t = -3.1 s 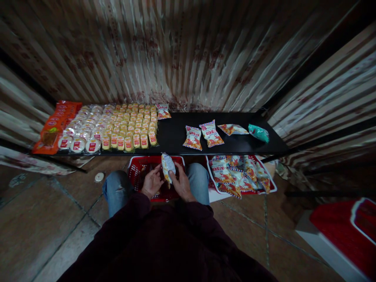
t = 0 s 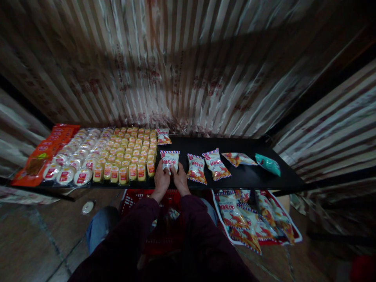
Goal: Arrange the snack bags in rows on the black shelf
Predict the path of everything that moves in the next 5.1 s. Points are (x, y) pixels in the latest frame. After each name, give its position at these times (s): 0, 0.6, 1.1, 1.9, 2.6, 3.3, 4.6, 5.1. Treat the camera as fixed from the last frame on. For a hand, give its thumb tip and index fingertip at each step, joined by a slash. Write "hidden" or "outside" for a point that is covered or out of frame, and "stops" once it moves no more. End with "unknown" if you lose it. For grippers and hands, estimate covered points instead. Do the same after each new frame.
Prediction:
white snack bag with striped edges: (170, 162) (170, 152) (167, 144) (165, 143) (165, 144) (165, 145) (164, 149) (164, 149)
left hand: (167, 168)/(164, 160) (168, 160)/(165, 153) (168, 153)/(165, 147) (167, 152)/(166, 147) (166, 154)/(165, 146) (168, 159)/(168, 150) (158, 217)/(161, 208) (149, 222)/(150, 212)
right hand: (172, 166)/(174, 162) (172, 155)/(174, 153) (171, 148)/(173, 146) (168, 148)/(171, 144) (168, 146)/(171, 142) (170, 150)/(175, 146) (160, 210)/(155, 204) unknown

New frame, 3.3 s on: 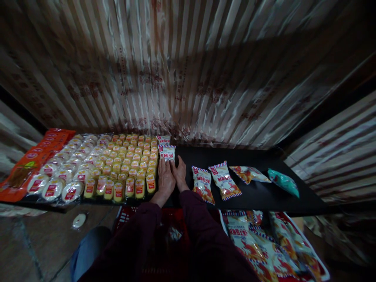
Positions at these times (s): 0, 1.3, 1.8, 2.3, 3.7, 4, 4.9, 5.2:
white snack bag with striped edges: hidden hidden (146, 228) (153, 231) (157, 234) (155, 240) (157, 256) (158, 244)
left hand: (170, 171)/(170, 161) (156, 241)/(160, 229) (145, 245)/(147, 232) (150, 245)/(151, 231) (160, 244)/(157, 234) (158, 247)/(155, 232) (149, 249)/(153, 237) (138, 230)/(147, 228)
right hand: (172, 161)/(177, 156) (160, 232)/(154, 224) unknown

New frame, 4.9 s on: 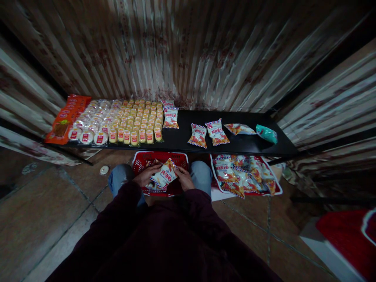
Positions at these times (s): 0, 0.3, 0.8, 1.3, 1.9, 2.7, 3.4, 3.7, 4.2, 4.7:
left hand: (160, 168)/(162, 164) (152, 159)/(158, 160) (160, 165)/(158, 158) (159, 164)/(157, 162) (157, 161)/(155, 161) (163, 162)/(161, 163) (165, 166)/(165, 167) (164, 169)/(164, 172) (159, 168)/(159, 170) unknown
right hand: (174, 168)/(174, 168) (174, 170)/(175, 172) (167, 178)/(169, 177) (171, 173)/(171, 171) (171, 173)/(172, 173) (170, 164)/(167, 165) (176, 159)/(173, 165) unknown

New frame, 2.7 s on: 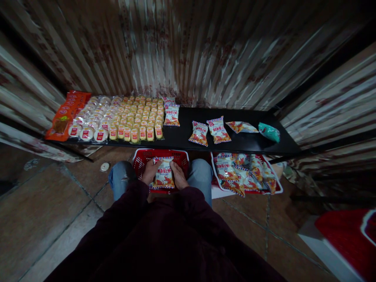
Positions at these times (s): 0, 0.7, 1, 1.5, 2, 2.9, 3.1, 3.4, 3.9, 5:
white snack bag with striped edges: (163, 173) (169, 170) (167, 169) (165, 167) (164, 167) (157, 171) (159, 170) (162, 171) (169, 172) (169, 163)
left hand: (164, 160)/(161, 160) (165, 164)/(165, 165) (165, 167)/(164, 170) (159, 166)/(160, 168) unknown
right hand: (171, 162)/(168, 163) (177, 157)/(173, 163) unknown

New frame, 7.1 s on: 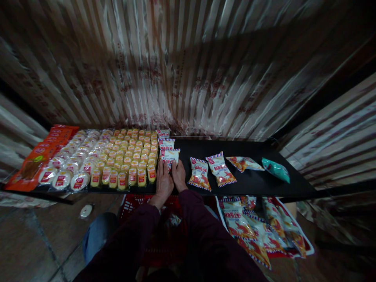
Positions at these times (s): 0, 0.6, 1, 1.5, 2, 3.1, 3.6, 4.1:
white snack bag with striped edges: (175, 219) (175, 219) (175, 219) (175, 219) (175, 219) (175, 219) (175, 219) (153, 210)
left hand: (168, 175)/(166, 161) (169, 175)/(168, 162) (169, 177)/(168, 164) (170, 177)/(168, 163) (170, 177)/(171, 165) (150, 224)/(151, 207) (139, 211)/(141, 206) (151, 218)/(152, 213)
right hand: (175, 161)/(173, 160) (174, 160)/(177, 155) (174, 158)/(175, 154) (174, 160)/(174, 155) (175, 169)/(176, 163) (157, 226)/(154, 217) (148, 217)/(145, 216) (152, 210)/(150, 209)

